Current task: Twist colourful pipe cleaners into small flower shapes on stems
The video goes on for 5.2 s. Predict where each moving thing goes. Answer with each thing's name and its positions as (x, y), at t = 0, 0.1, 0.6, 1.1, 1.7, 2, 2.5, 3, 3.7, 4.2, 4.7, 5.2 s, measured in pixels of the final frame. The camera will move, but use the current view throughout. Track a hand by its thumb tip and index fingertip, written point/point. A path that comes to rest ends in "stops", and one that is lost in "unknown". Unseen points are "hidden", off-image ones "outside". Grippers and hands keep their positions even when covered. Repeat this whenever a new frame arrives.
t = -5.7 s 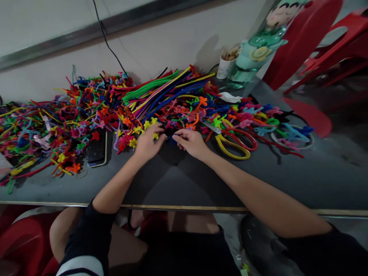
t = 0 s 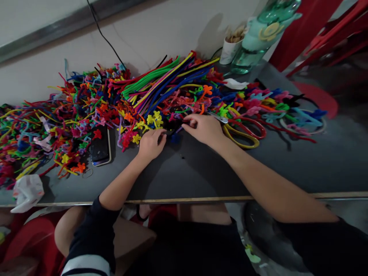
left hand: (165, 136)/(166, 132) (166, 134)/(168, 132) (171, 135)/(173, 129) (167, 129)/(170, 127) (166, 127)/(163, 123) (167, 128)/(164, 123) (173, 132)/(170, 126) (167, 127)/(166, 129) (170, 131)/(169, 131) (167, 128)/(164, 130) stops
right hand: (184, 124)/(184, 121) (182, 127)/(182, 125) (181, 132)/(177, 131) (176, 133)/(173, 127) (174, 134)/(172, 121) (171, 137)/(169, 125) (173, 131)/(172, 125) (172, 130)/(171, 131) (170, 133)/(173, 136) (173, 130)/(172, 128) (175, 131)/(172, 131) (173, 131)/(170, 131)

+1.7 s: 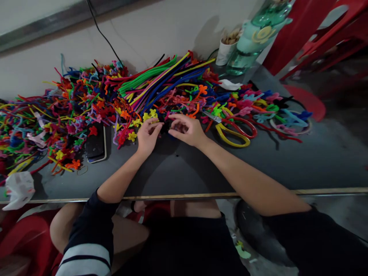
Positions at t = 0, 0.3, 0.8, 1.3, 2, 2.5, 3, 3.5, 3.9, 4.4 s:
left hand: (161, 125)/(158, 121) (162, 126)/(159, 121) (167, 129)/(165, 124) (162, 125)/(161, 127) (165, 129)/(164, 129) (162, 126)/(159, 127) (165, 126)/(161, 129) stops
right hand: (168, 132)/(166, 119) (165, 135)/(164, 123) (167, 129)/(167, 123) (166, 128)/(166, 128) (165, 130)/(167, 134) (168, 128)/(166, 126) (169, 128)/(166, 128) (168, 129)/(165, 129) (168, 130)/(166, 132) (169, 126)/(165, 124)

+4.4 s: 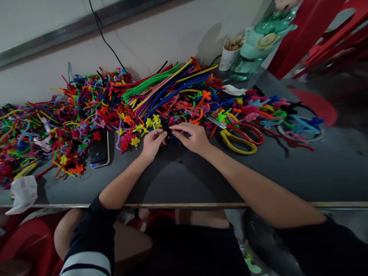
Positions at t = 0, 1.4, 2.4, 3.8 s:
yellow pipe cleaner: (165, 83) (131, 22) (173, 128) (176, 129)
left hand: (169, 132)/(167, 135) (138, 72)/(144, 77) (176, 132)/(182, 119) (172, 138)/(178, 128)
right hand: (173, 132)/(168, 130) (178, 128)/(175, 116) (179, 133)/(176, 132) (178, 131)/(175, 134)

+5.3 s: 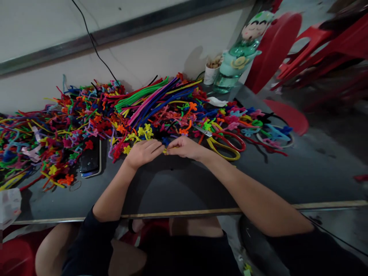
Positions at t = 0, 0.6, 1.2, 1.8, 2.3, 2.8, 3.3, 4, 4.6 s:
left hand: (160, 149)/(163, 147) (160, 149)/(166, 145) (158, 146)/(166, 142) (161, 143)/(162, 147) (162, 148)/(160, 149) (166, 152)/(161, 153) (163, 142)/(163, 153) (164, 149)/(160, 154) (164, 141)/(164, 146)
right hand: (165, 153)/(165, 154) (166, 155)/(164, 156) (164, 151)/(162, 153) (167, 147)/(168, 152) (168, 151)/(166, 155) (168, 152)/(169, 155) (167, 147)/(167, 152) (166, 152)/(169, 157) (165, 145)/(165, 151)

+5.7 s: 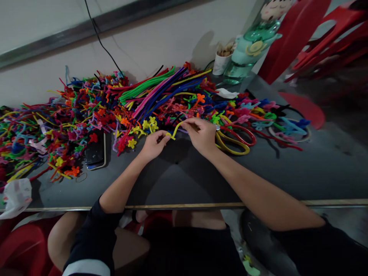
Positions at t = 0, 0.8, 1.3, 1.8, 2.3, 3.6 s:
yellow pipe cleaner: (175, 131) (170, 132) (170, 135) (170, 141) (171, 143) (170, 140)
left hand: (171, 136)/(170, 139) (167, 133)/(166, 136) (160, 131)/(167, 123) (163, 142)/(170, 137) (167, 141)/(167, 142) (170, 136)/(167, 141)
right hand: (181, 123)/(180, 123) (172, 135)/(169, 139) (171, 136)/(173, 143) (171, 143)/(172, 145) (171, 144)/(171, 145) (172, 138)/(171, 139)

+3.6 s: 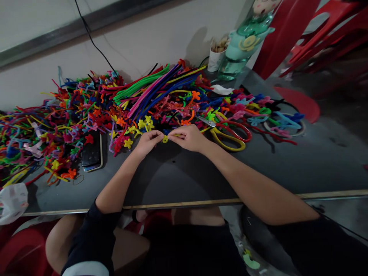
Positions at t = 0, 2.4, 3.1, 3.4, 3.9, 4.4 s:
yellow pipe cleaner: (166, 139) (168, 139) (171, 146) (173, 134) (165, 135) (165, 130)
scissors with red and yellow handles: (225, 133) (195, 145) (188, 141) (215, 127) (221, 130) (221, 130)
left hand: (165, 135)/(163, 140) (162, 128)/(162, 135) (160, 129)/(162, 133) (161, 131)/(161, 134) (165, 135)/(164, 138) (163, 131)/(162, 136)
right hand: (168, 137)/(167, 139) (183, 153)/(196, 147) (176, 143)/(194, 148) (209, 129)/(222, 125) (168, 134)/(167, 135) (174, 126)/(171, 125)

